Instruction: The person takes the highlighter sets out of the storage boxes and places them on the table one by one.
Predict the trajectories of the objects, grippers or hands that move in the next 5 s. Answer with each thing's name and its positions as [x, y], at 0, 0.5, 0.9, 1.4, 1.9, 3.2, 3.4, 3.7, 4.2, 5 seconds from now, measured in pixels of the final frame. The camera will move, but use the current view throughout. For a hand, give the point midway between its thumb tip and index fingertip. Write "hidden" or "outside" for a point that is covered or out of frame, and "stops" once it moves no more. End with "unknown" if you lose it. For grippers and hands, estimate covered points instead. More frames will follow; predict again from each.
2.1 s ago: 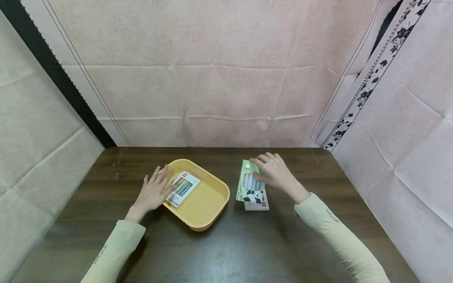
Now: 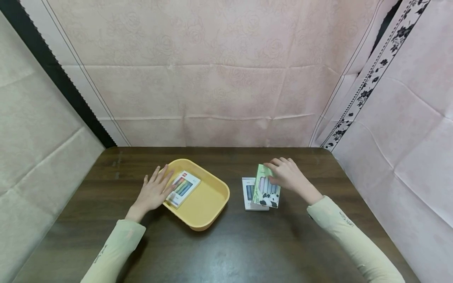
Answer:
green panda highlighter box: [267, 186] [270, 187] [273, 188] [276, 189] [280, 190] stops
right hand: [265, 170] [267, 171] [270, 172] [272, 173] [275, 175] [276, 177] stops

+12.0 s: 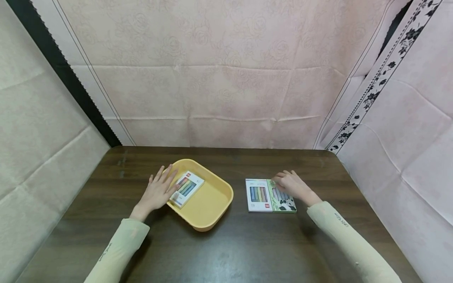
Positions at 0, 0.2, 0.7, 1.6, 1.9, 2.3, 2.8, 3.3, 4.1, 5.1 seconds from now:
right hand: [272, 183] [271, 183] [268, 183] [263, 183] [261, 184] [258, 184] [252, 184] [248, 185] [240, 185] [232, 186]

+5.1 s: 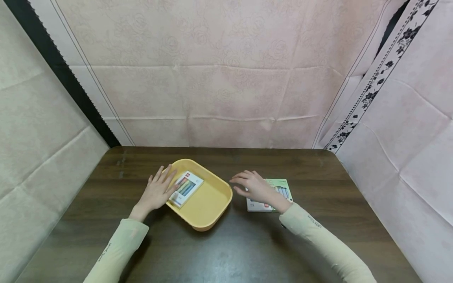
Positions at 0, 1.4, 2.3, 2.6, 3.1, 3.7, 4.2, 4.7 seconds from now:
right hand: [231, 185] [216, 187] [209, 184] [207, 183] [204, 181] [201, 181] [196, 180] [194, 179]

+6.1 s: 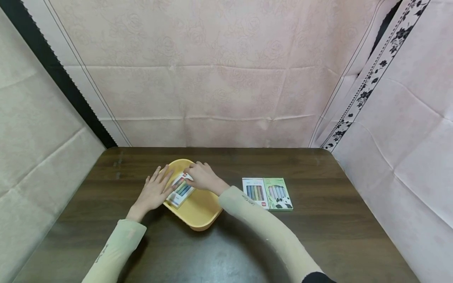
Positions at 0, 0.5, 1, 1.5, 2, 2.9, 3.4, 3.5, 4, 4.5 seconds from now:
right hand: [183, 177] [182, 178] [183, 176] [181, 172] [182, 174] [187, 183] [188, 184] stops

